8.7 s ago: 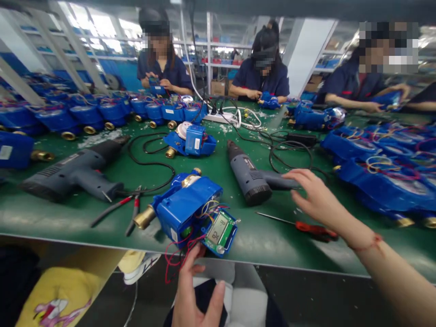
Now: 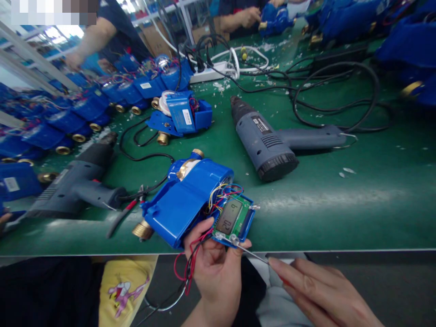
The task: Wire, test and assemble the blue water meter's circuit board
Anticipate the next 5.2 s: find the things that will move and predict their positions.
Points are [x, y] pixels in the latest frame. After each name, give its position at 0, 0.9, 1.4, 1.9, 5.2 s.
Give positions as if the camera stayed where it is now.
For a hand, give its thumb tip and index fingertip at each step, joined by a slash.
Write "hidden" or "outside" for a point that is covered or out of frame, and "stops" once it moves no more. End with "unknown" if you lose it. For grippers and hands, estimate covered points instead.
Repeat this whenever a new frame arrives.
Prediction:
orange-handled screwdriver: [274, 268] [273, 280] hidden hidden hidden
left hand: [242, 235]/[210, 224] [239, 235]/[207, 227] [241, 236]/[208, 226] [247, 236]/[211, 225] [244, 236]/[206, 211]
right hand: [301, 288]/[272, 266] [285, 293]/[263, 272] unknown

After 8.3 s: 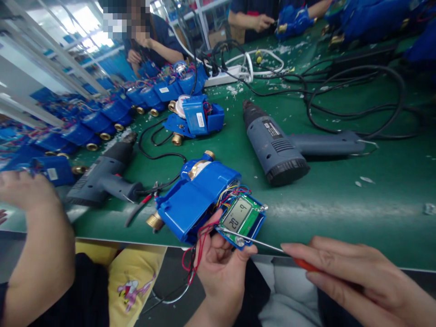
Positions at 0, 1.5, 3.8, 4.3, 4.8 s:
LCD circuit board in blue tray: [242, 219] [244, 208] [243, 218] [249, 217] [249, 218]
orange-handled screwdriver: hidden [225, 233] hidden hidden [384, 220]
left hand: [254, 238]/[222, 214] [249, 234]/[225, 226] [241, 239]/[221, 212] [220, 225]/[229, 216] [250, 239]/[228, 217]

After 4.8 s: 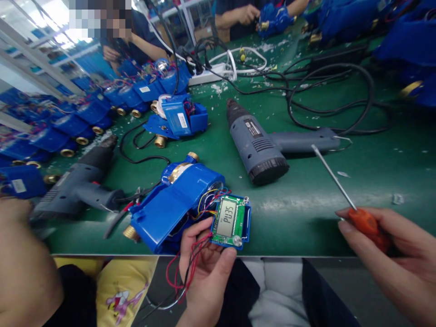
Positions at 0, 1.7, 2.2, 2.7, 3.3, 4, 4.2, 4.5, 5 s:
LCD circuit board in blue tray: [231, 221] [231, 219] [233, 218] [233, 216] [233, 223] [231, 235] [233, 235] [231, 234] [234, 228]
orange-handled screwdriver: [358, 213] [353, 229] [339, 195] [343, 218] stops
left hand: [232, 243]/[209, 222] [231, 240]/[211, 228] [233, 239]/[211, 227] [234, 241]/[214, 226] [220, 247]/[206, 235] [221, 252]/[220, 246] [227, 245]/[227, 255] [224, 246]/[225, 267] [218, 251]/[226, 275]
right hand: [343, 228]/[342, 217] [354, 242]/[338, 223] [343, 213]/[342, 189] [245, 250]/[252, 199] [240, 247]/[242, 194] [248, 251]/[240, 211] [248, 256]/[231, 229] [248, 254]/[233, 225] [244, 248]/[244, 200]

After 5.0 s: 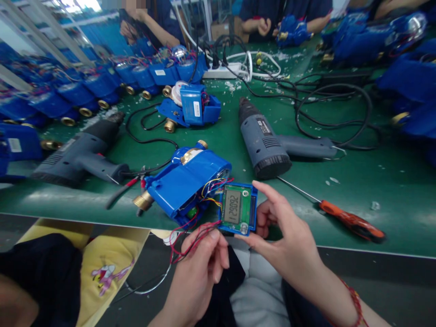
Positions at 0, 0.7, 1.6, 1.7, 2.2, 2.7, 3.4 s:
blue water meter body: [187, 183] [187, 183] [189, 181] [193, 180] [179, 182] [171, 179] [174, 174]
LCD circuit board in blue tray: [238, 209] [230, 210] [234, 214] [233, 211] [211, 207] [164, 181] [164, 160]
left hand: [221, 227]/[225, 248] [192, 237]/[199, 227] [178, 207]/[176, 174] [183, 201]/[172, 159] [143, 178]/[148, 175] [144, 187]/[146, 169] [140, 187]/[149, 177]
right hand: [243, 228]/[251, 185] [226, 230]/[237, 195] [232, 240]/[238, 189] [234, 241]/[238, 188] [217, 207]/[218, 194] [148, 166]/[185, 168] [142, 144]/[182, 149]

